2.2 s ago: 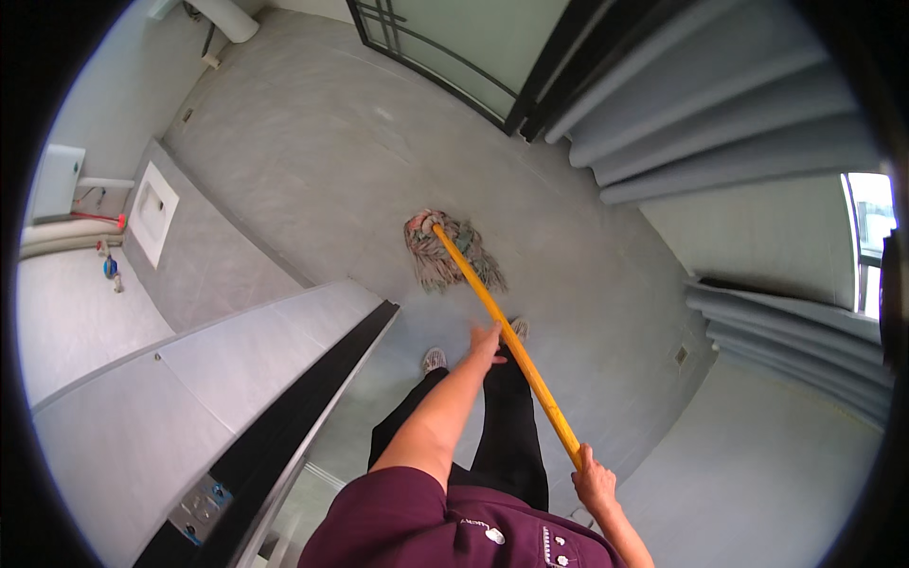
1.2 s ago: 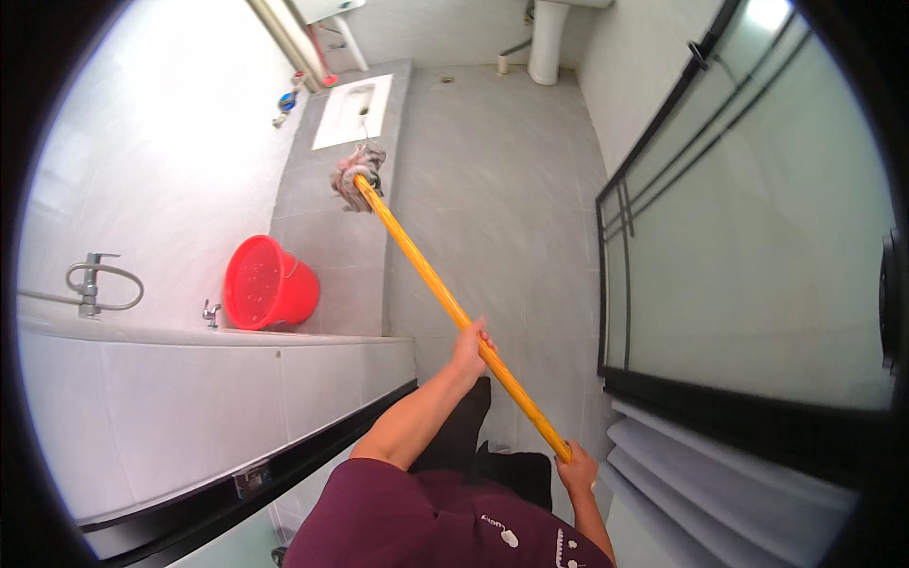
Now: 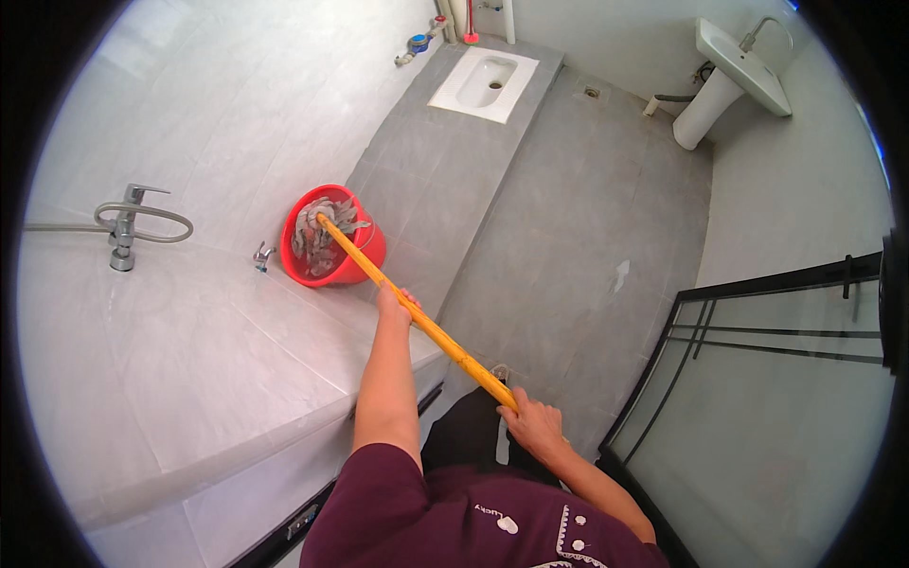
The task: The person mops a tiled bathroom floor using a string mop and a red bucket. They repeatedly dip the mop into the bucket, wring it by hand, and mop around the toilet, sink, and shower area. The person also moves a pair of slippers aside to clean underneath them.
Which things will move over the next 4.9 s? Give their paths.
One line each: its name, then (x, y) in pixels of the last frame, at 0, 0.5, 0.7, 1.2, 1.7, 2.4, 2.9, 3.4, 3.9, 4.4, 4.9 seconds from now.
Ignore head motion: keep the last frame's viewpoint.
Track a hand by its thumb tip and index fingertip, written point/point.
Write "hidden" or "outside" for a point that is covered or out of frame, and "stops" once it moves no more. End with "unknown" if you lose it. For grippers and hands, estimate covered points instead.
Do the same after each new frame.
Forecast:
string mop with yellow handle: (386, 287) (396, 301) (404, 309) (402, 312) (430, 307) (544, 340) (509, 419) (490, 465) (501, 489) (517, 456) (510, 429)
left hand: (379, 280)/(398, 287) (371, 283)/(389, 291) (369, 283)/(386, 293) (407, 306)/(402, 316) (441, 297)/(430, 308) (553, 351)/(540, 361) (516, 448)/(508, 453) (493, 494)/(484, 494) (501, 531)/(493, 532) (512, 516)/(503, 517) (530, 484)/(521, 487)
right hand: (500, 409)/(518, 401) (484, 394)/(499, 374) (482, 390)/(496, 369) (510, 429)/(515, 423) (513, 444)/(526, 440) (551, 497)/(561, 498) outside outside outside outside outside

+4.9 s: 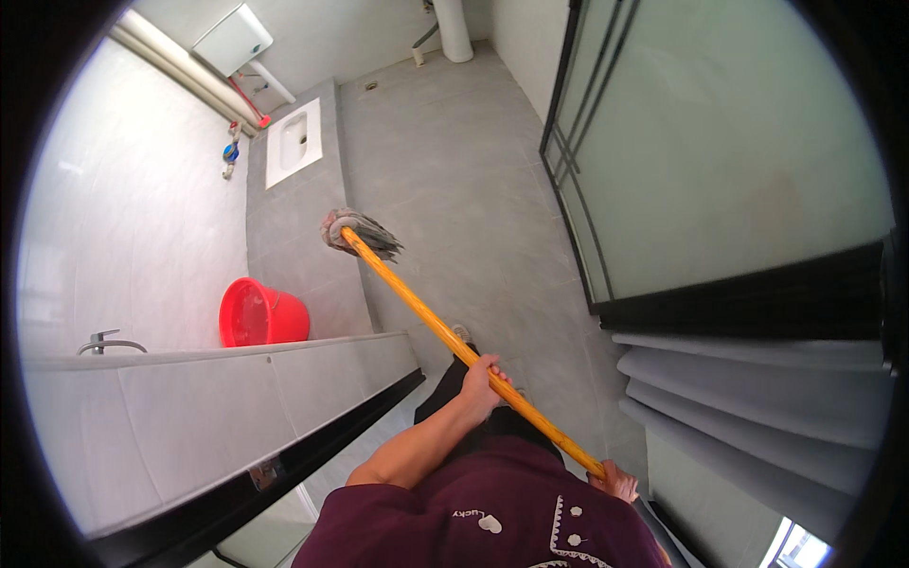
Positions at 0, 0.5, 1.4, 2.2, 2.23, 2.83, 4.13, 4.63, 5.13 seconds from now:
string mop with yellow handle: (433, 321) (333, 283) (297, 303) (324, 310) (324, 312) (311, 306) (461, 295) (501, 293) (516, 292)
left hand: (497, 354)/(492, 363) (394, 286)/(393, 295) (299, 308)/(311, 308) (342, 307)/(341, 315) (344, 307)/(343, 315) (340, 304)/(334, 311) (503, 330)/(496, 333) (551, 343)/(546, 347) (570, 357)/(562, 362)
right hand: (592, 474)/(603, 472) (535, 366)/(547, 356) (421, 307)/(424, 287) (460, 321)/(464, 311) (465, 324)/(469, 315) (478, 364)/(483, 357) (575, 477)/(588, 475) (605, 508)/(616, 502) (582, 358)/(579, 363)

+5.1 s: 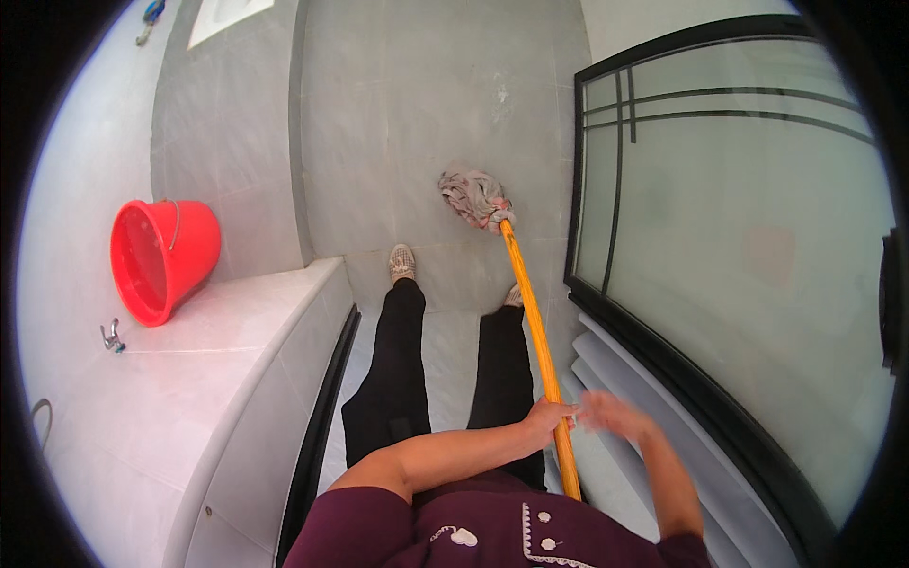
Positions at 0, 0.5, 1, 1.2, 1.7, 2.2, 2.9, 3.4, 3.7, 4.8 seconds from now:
string mop with yellow handle: (528, 298) (516, 268) (496, 259) (492, 263) (496, 269) (492, 278) (500, 246) (523, 213) (523, 208) (511, 202)
left hand: (578, 404)/(567, 404) (560, 380)/(566, 385) (435, 221)/(474, 217) (436, 219)/(466, 214) (469, 220)/(495, 209) (461, 236)/(491, 235) (488, 255)/(508, 251) (519, 215)/(521, 217) (510, 205)/(506, 204) (486, 206)/(523, 218)
right hand: (590, 410)/(578, 401) (516, 290)/(518, 288) (538, 356)/(541, 335) (543, 374)/(547, 348) (546, 373)/(547, 364) (546, 344)/(535, 340) (511, 192)/(470, 199) (512, 178)/(513, 182) (506, 168)/(512, 171) (533, 139)/(511, 127)

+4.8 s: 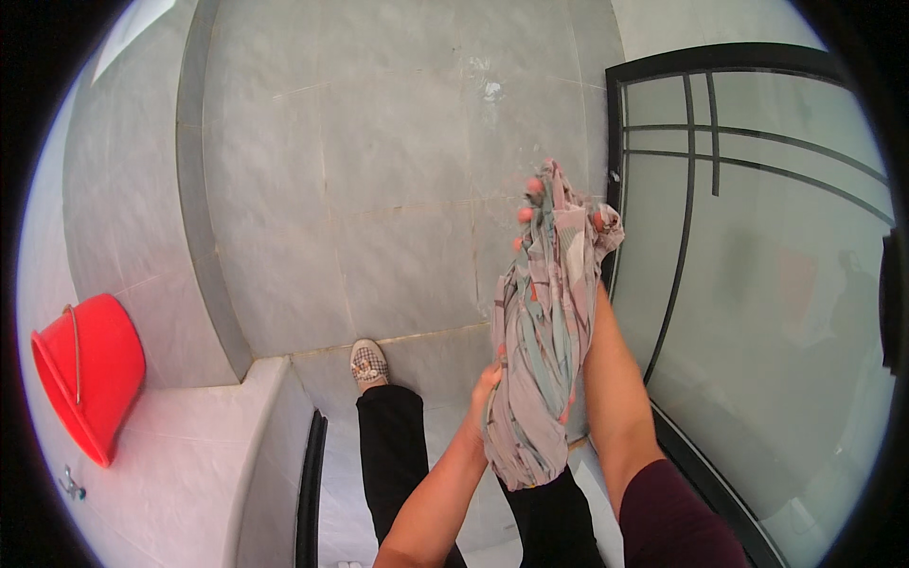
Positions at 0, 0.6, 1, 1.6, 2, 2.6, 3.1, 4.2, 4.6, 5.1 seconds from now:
string mop with yellow handle: (543, 348) (558, 331) (548, 344) (542, 345) (552, 367) (592, 392) (588, 356) (534, 364) (559, 417) (598, 404)
left hand: (495, 353)/(556, 353) (589, 341)/(572, 311) (493, 291)/(544, 283) (493, 327)/(524, 329) (510, 345)/(533, 346) (528, 358)/(576, 344) (614, 377)/(583, 312) (506, 372)/(526, 349) (543, 399)/(559, 342) (627, 417)/(622, 345)
right hand: (594, 211)/(549, 181) (513, 223)/(517, 212) (509, 233)/(524, 190) (544, 247)/(456, 262) (578, 288)/(509, 257) (644, 329)/(605, 291) (561, 266)/(563, 253) (570, 222)/(448, 216) (586, 417)/(568, 368) (573, 329)/(575, 300)

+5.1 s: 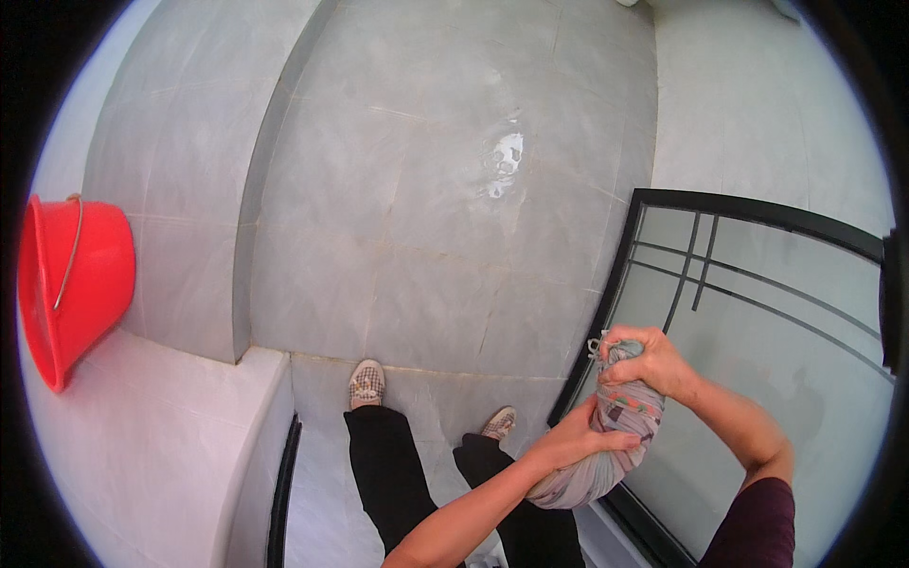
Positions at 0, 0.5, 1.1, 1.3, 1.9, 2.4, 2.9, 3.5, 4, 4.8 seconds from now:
string mop with yellow handle: (611, 433) (582, 374) (546, 364) (550, 382) (667, 496) (567, 511) outside outside outside outside
left hand: (634, 439)/(623, 400) (603, 356)/(583, 329) (569, 356)/(538, 329) (601, 399)/(567, 363) (695, 566)/(748, 550) outside outside outside outside outside
right hand: (608, 378)/(608, 361) (552, 309)/(551, 284) (551, 416)/(539, 398) (528, 488)/(521, 470) (584, 547)/(592, 537) (572, 534)/(573, 536) outside outside outside unknown

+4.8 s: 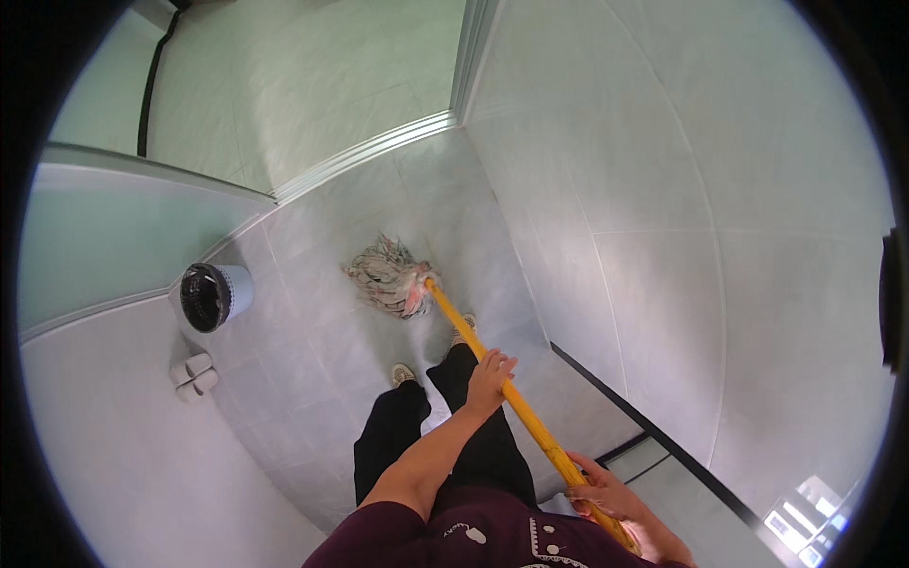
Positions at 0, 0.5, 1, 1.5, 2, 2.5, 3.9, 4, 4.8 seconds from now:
string mop with yellow handle: (472, 341) (505, 221) (334, 253) (340, 242) (492, 153) (332, 209) (297, 104) (289, 112) (369, 21)
left hand: (513, 375)/(515, 359) (521, 260)/(524, 250) (368, 259)/(357, 258) (379, 252)/(369, 250) (525, 209)/(529, 189) (369, 228)/(361, 222) (327, 122)/(318, 121) (318, 131)/(309, 130) (374, 39)/(376, 33)
right hand: (566, 494)/(563, 456) (545, 374)/(556, 340) (415, 339)/(412, 294) (439, 309)/(440, 285) (548, 333)/(571, 279) (389, 334)/(397, 281) (381, 120)/(371, 111) (372, 126)/(365, 122) (384, 53)/(389, 60)

